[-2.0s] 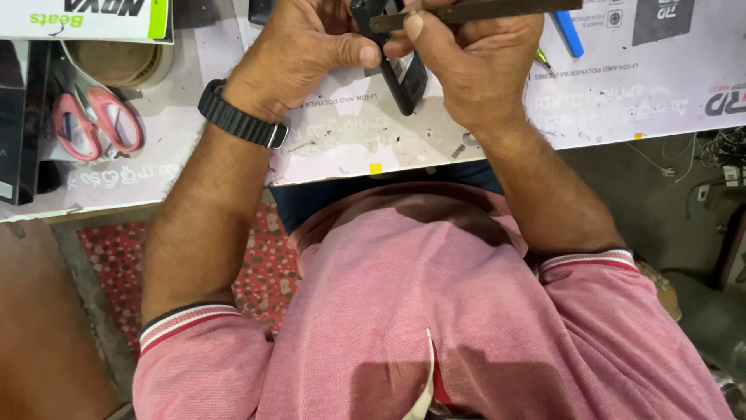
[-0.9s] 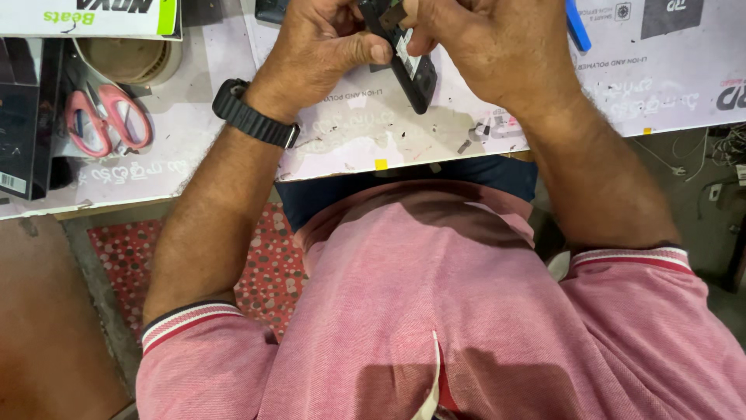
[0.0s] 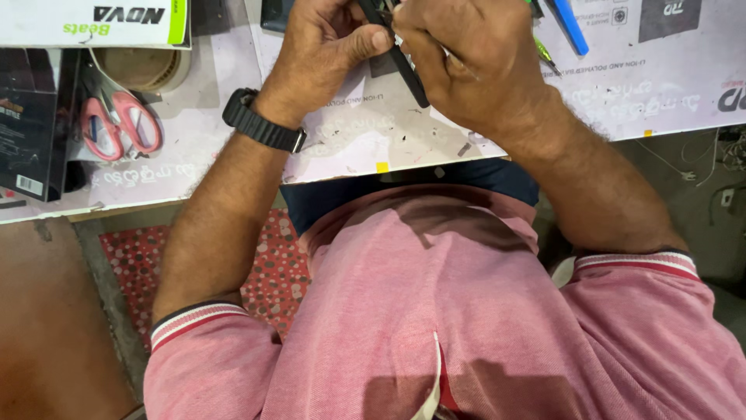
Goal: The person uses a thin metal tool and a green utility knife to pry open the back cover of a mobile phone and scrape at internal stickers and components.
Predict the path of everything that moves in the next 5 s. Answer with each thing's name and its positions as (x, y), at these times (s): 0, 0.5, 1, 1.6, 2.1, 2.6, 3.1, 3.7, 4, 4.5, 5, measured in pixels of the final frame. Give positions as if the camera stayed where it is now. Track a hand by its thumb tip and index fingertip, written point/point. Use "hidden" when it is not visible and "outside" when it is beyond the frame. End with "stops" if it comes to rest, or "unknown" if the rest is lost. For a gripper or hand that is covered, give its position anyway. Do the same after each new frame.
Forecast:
black mobile phone body: (394, 49) (397, 44) (406, 48) (411, 51) (419, 62) (416, 61) (421, 64) (423, 59) (418, 59) (398, 52) (397, 56)
thin flat metal blade: (402, 9) (405, 5) (430, 1) (479, 2) (420, 22) (461, 21) (484, 39) (505, 14) (493, 12) (489, 53) (490, 47)
left hand: (383, 40)/(394, 6) (390, 37)/(399, 1) (395, 49)/outside (398, 63)/outside (405, 64)/(417, 16) (403, 57)/(410, 24) (405, 57)/(406, 35) (413, 68)/outside (409, 70)/outside (394, 25)/outside (398, 26)/(424, 6)
right hand: (411, 18)/(415, 28) (414, 20)/(419, 32) outside (433, 16)/outside (436, 19)/(438, 41) (444, 35)/(436, 34) (453, 50)/(443, 49) (467, 18)/(476, 43) (430, 23)/(432, 16) (450, 13)/(457, 13) (455, 15)/(469, 15)

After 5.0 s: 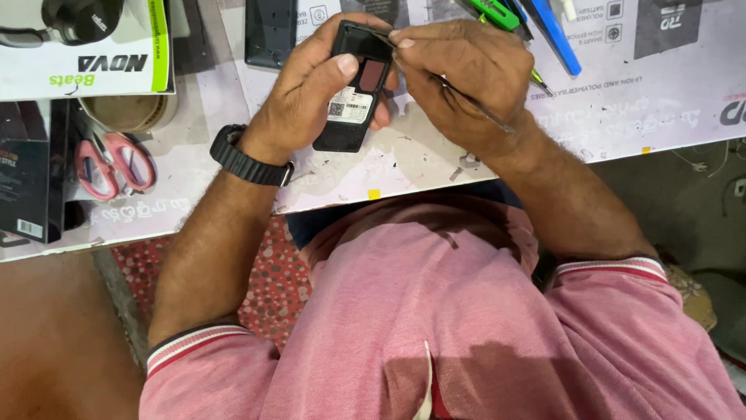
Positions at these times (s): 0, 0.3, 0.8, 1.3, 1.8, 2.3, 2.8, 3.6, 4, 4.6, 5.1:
black mobile phone body: (356, 87) (353, 88) (349, 92) (352, 91) (357, 94) (357, 91) (359, 92) (367, 96) (369, 98) (360, 83) (358, 86)
thin flat metal blade: (441, 79) (417, 112) (404, 116) (454, 52) (455, 12) (438, 73) (429, 17) (404, 29) (405, 33) (404, 23) (436, 99)
left hand: (351, 61)/(379, 36) (361, 69)/(381, 45) (360, 83)/(381, 42) (364, 80)/(383, 46) (370, 83)/(386, 51) (370, 79)/(386, 48) (375, 81)/(387, 51) (382, 87)/(396, 56) (383, 90)/(398, 58) (374, 70)/(388, 28) (369, 74)/(390, 46)
right hand: (405, 48)/(414, 51) (389, 67)/(396, 63) (380, 70)/(386, 70) (395, 39)/(408, 41) (416, 32)/(418, 19) (405, 47)/(407, 50) (421, 36)/(422, 25) (432, 27)/(419, 38) (428, 25)/(424, 37) (414, 31)/(414, 25) (395, 67)/(407, 61)

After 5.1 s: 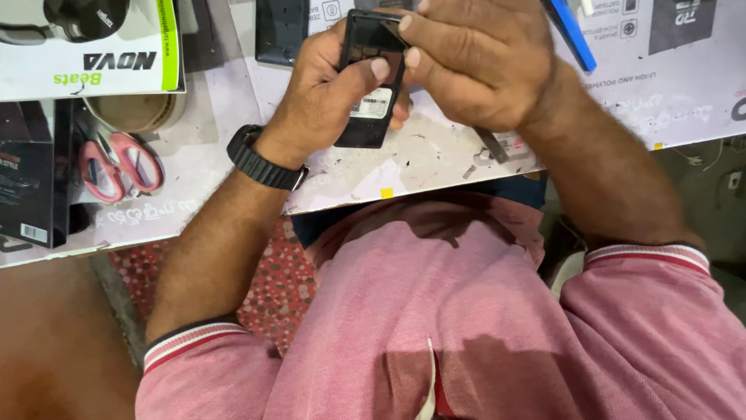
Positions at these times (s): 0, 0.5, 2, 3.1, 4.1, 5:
black mobile phone body: (372, 79) (350, 79) (362, 70) stops
thin flat metal blade: (455, 93) hidden (424, 81) (464, 25) (482, 29) (477, 29)
left hand: (383, 67)/(404, 38) (365, 56)/(389, 17) (371, 46)/(378, 25) (311, 14)/(392, 39) (307, 15)/(386, 26) (324, 20)/(361, 31)
right hand: (413, 60)/(427, 54) (460, 0)/outside (381, 25)/(392, 23) (412, 20)/(407, 21) (420, 20)/(419, 21) (392, 2)/(386, 20)

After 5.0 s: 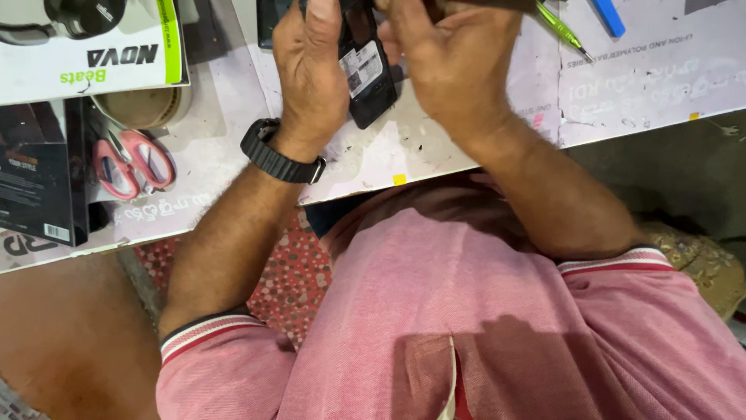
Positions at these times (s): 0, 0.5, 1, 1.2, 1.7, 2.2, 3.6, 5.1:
thin flat metal blade: (484, 3) (453, 35) (417, 53) (433, 37) (477, 30) (482, 50) (479, 25) (435, 53)
left hand: (320, 7)/(361, 15) (335, 12)/(369, 0) (347, 26)/outside (344, 24)/outside outside/(365, 6) (324, 8)/(381, 3) outside/(371, 2) (309, 13)/outside
right hand: outside/(386, 1) (399, 11)/(415, 3) (385, 14)/(400, 19) (389, 7)/(402, 5) (411, 18)/(415, 14) (424, 41)/(427, 26) (400, 23)/(412, 7) (373, 22)/(386, 23)

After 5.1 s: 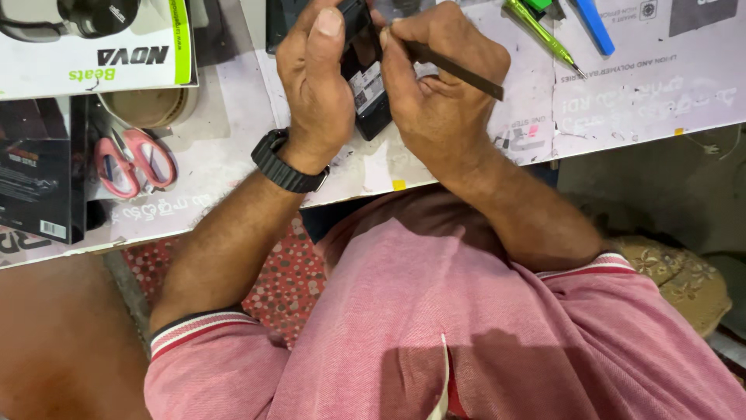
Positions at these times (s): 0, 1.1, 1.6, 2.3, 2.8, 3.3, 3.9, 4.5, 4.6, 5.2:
black mobile phone body: (362, 70) (353, 70) (343, 62) (392, 48) (387, 61) (394, 62) (395, 62) (385, 50) (384, 49) (398, 62)
thin flat metal blade: (443, 63) (431, 45) (472, 28) hidden hidden hidden hidden hidden hidden hidden
left hand: (324, 19)/(366, 8) (307, 15)/(356, 21) outside/(345, 9) (340, 9)/(349, 8) (325, 17)/(343, 0) (344, 29)/(350, 13) (338, 22)/(353, 13) (336, 24)/outside (334, 18)/outside (344, 15)/(358, 49)
right hand: (386, 31)/(399, 32) (374, 30)/(385, 28) (450, 57)/(481, 24) (401, 29)/(415, 35) (390, 12)/(375, 34) (395, 20)/(393, 29) (402, 28)/(389, 33) (396, 29)/(382, 26) (397, 26)/(381, 23) (402, 6)/(401, 39)

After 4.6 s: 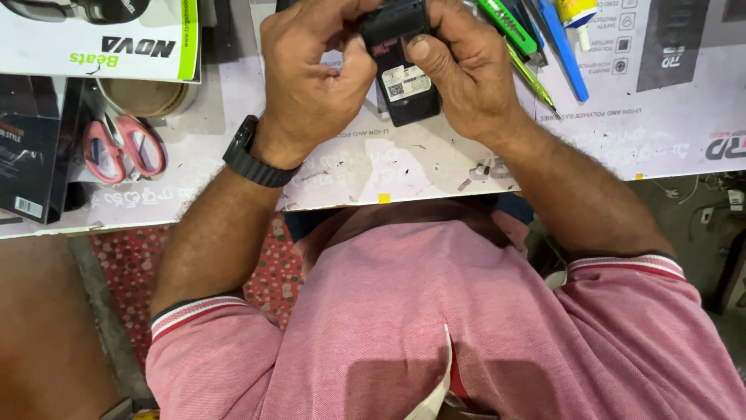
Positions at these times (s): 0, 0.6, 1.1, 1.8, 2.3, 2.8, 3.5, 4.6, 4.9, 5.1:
black mobile phone body: (403, 62) (409, 76) (408, 74) (422, 66) (424, 65) (400, 49) (401, 72) stops
left hand: (361, 29)/outside (364, 29)/(372, 60) (356, 35)/(364, 67) (391, 66)/(388, 46) (392, 71)/(400, 57) (383, 69)/(389, 57) (352, 33)/(381, 6) (353, 33)/(378, 18) (353, 37)/(383, 22) (354, 39)/(384, 32)
right hand: (419, 43)/(400, 39) (421, 27)/(412, 56) (418, 29)/(404, 48) (447, 14)/(432, 42) (449, 21)/(436, 45) unknown

